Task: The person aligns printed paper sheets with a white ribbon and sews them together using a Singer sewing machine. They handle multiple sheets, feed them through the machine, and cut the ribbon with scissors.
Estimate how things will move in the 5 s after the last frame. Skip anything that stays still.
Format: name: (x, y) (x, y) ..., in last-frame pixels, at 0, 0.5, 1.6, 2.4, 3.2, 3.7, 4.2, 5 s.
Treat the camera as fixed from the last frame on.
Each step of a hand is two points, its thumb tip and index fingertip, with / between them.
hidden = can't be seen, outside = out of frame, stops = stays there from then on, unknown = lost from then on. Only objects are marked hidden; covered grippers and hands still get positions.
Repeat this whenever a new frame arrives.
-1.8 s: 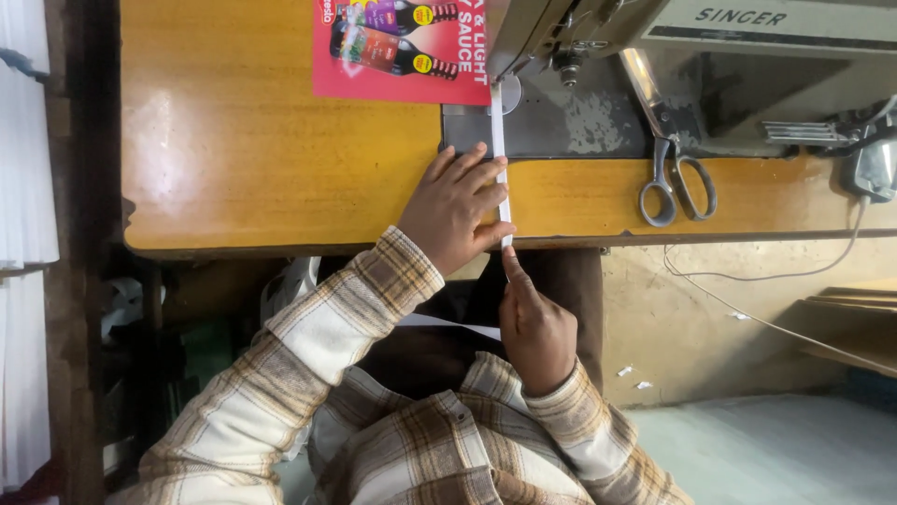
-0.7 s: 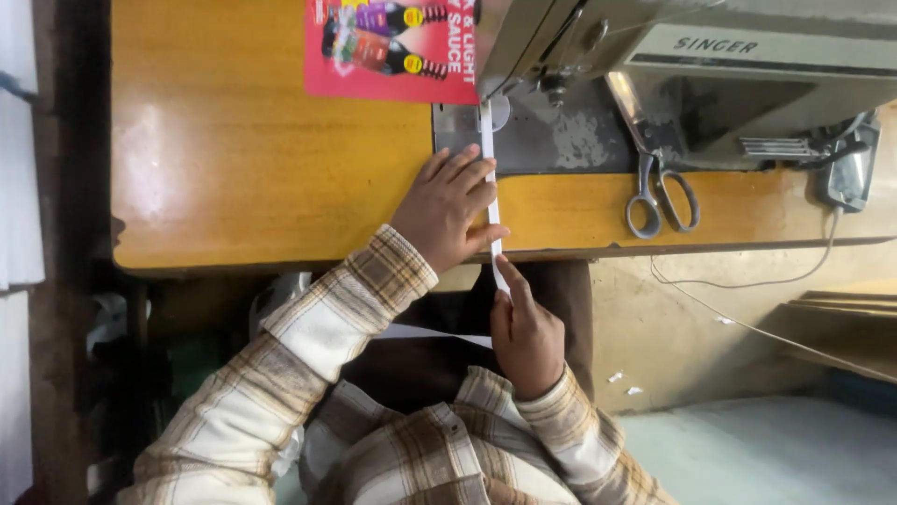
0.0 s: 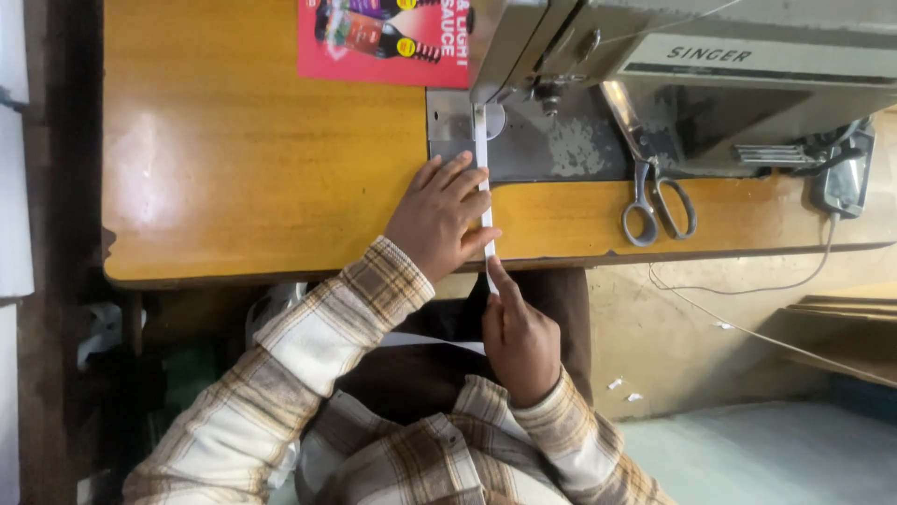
pink soy sauce printed sheet: (384, 31) (390, 30) hidden hidden hidden hidden outside outside
long white ribbon: (486, 213) (484, 208) (486, 213) (483, 204) (484, 191) (483, 187) (487, 181) (472, 162)
left hand: (499, 231)/(484, 203) (499, 236)/(484, 209) (498, 226)/(490, 200) (503, 263)/(487, 234) (502, 205)/(483, 184) (497, 182)/(478, 161) (472, 125)/(469, 115) (487, 9)/outside
right hand: (494, 299)/(490, 258) (490, 294)/(487, 252) (499, 302)/(486, 267) (495, 312)/(487, 277) (494, 259)/(486, 223) (490, 231)/(480, 204) (511, 238)/(513, 205) (631, 210)/(639, 222)

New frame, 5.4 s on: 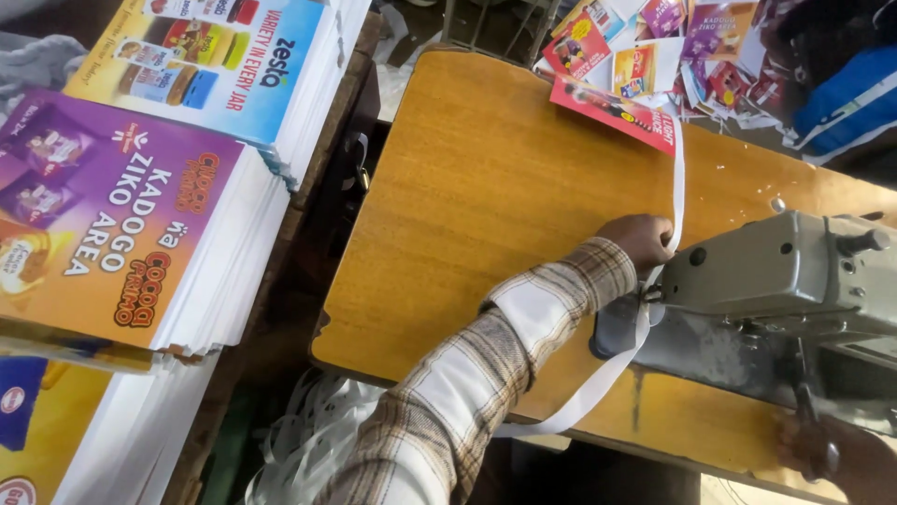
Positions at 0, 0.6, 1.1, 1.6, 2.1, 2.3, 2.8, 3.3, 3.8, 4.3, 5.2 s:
long white ribbon: (626, 356) (619, 370) (625, 374) (631, 359) (624, 358) (624, 369) (594, 381) (619, 376) (667, 404) (626, 417) (630, 418)
grey-handled metal scissors: (805, 400) (765, 403) (740, 359) (744, 352) (747, 346) (749, 344) (782, 392) (811, 388) stops
left hand: (668, 255)/(657, 252) (672, 257)/(657, 253) (673, 268)/(668, 252) (661, 264)/(665, 254) (663, 256)/(660, 265) (681, 233)/(664, 197) (648, 249)/(644, 211) (648, 368)/(631, 329) (660, 445)/(643, 446) outside outside
right hand: (810, 424)/(785, 422) (766, 450)/(782, 437) (744, 382)/(739, 355) (731, 317)/(729, 306) (771, 355)/(764, 350) (742, 382)/(733, 379) (767, 430)/(790, 425) (796, 408)/(830, 404) (750, 475)/(769, 450) (644, 465)/(644, 450) (625, 441)/(641, 410)

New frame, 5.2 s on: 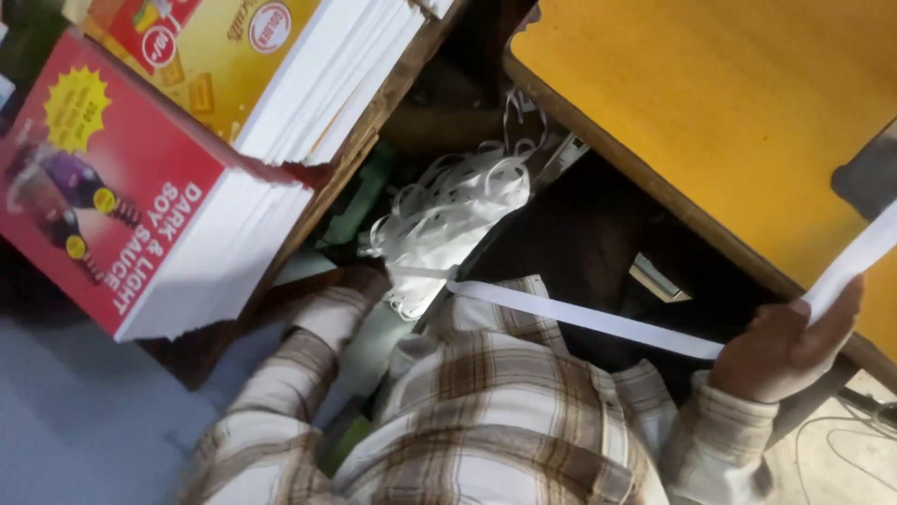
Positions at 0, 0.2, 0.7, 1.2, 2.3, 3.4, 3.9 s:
long white ribbon: (820, 295) (832, 288) (893, 268) (882, 266) (870, 280) (868, 278) (883, 270)
left hand: (402, 285)/(391, 274) (468, 226)/(459, 215) (891, 286)/outside (874, 281)/outside (872, 281)/outside (852, 312)/(870, 267) (880, 291)/(891, 242)
right hand: (805, 305)/(864, 279) (811, 322)/(852, 292) (811, 332)/(868, 297) (812, 336)/(858, 308) (802, 351)/(840, 319) (784, 359)/(827, 316) (817, 347)/(867, 305)

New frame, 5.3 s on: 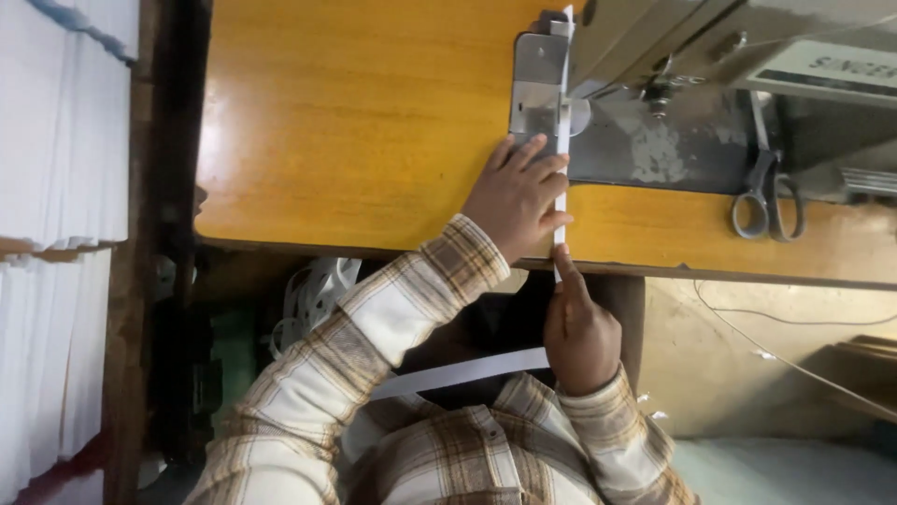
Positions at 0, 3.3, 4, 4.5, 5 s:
long white ribbon: (561, 203) (560, 196) (578, 229) (570, 235) (574, 209)
red and white SACHET printed sheet: hidden hidden (511, 224) (491, 189) (495, 181)
right hand: (563, 294)/(558, 249) (556, 286)/(558, 251) (565, 304)/(573, 262) (571, 303)/(581, 262) (568, 311)/(568, 264)

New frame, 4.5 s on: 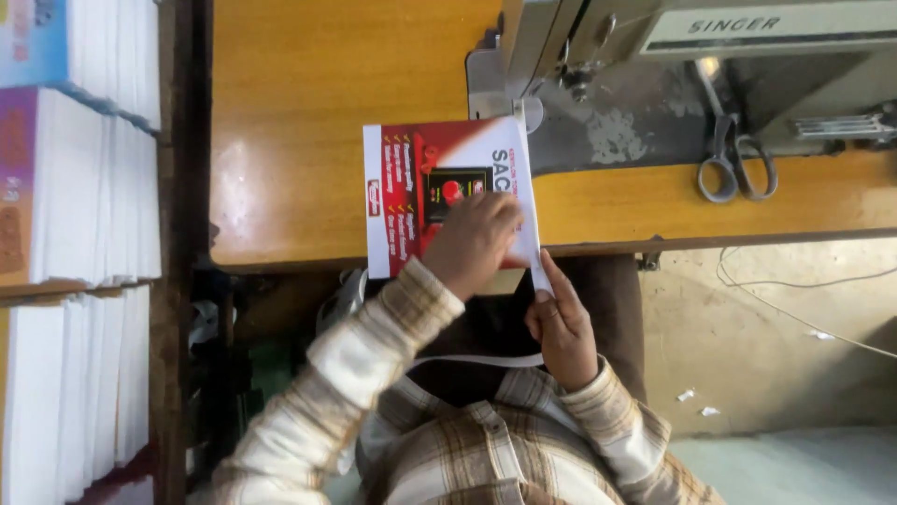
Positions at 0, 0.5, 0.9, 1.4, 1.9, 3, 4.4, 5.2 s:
long white ribbon: (534, 231) (532, 206) (527, 202) (530, 200) (527, 191) (529, 186) (531, 204) (532, 202)
red and white SACHET printed sheet: (448, 198) (451, 192) (447, 188) (448, 162) (442, 113) (441, 67) stops
left hand: (514, 238)/(517, 223) (528, 211)/(535, 184) (547, 226)/(529, 181) (535, 222)/(532, 195) (519, 202)/(525, 192) (519, 174)/(523, 166) (533, 228)/(532, 211) (531, 225)/(530, 215)
right hand: (542, 295)/(543, 254) (540, 302)/(531, 258) (536, 294)/(528, 252) (538, 272)/(530, 228) (533, 231)/(525, 195) (538, 222)/(528, 192) (538, 273)/(543, 239) (538, 273)/(541, 231)

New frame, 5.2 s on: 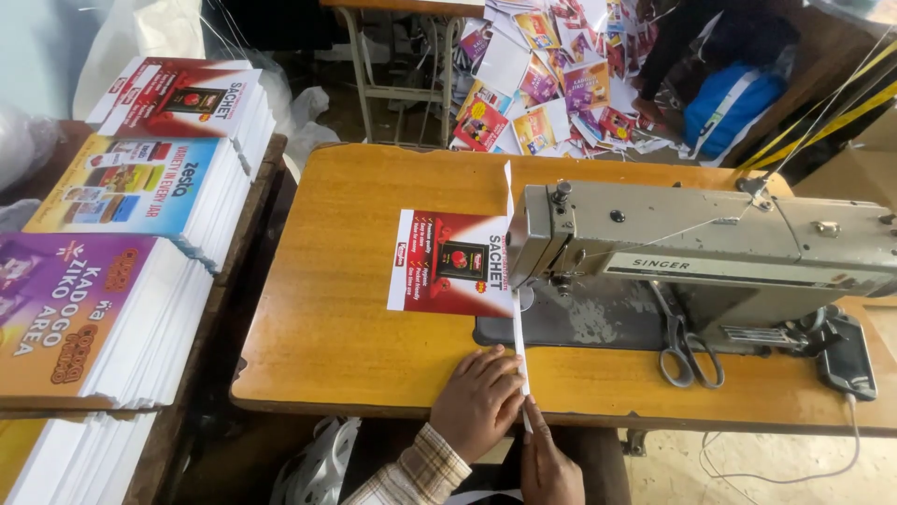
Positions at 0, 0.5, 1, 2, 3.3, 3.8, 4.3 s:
left hand: (523, 392)/(522, 384) (519, 393)/(523, 382) (520, 391)/(523, 383) (433, 324)/(440, 318) (224, 105)/(215, 112) (220, 124)/(184, 101) (216, 218)/(182, 216)

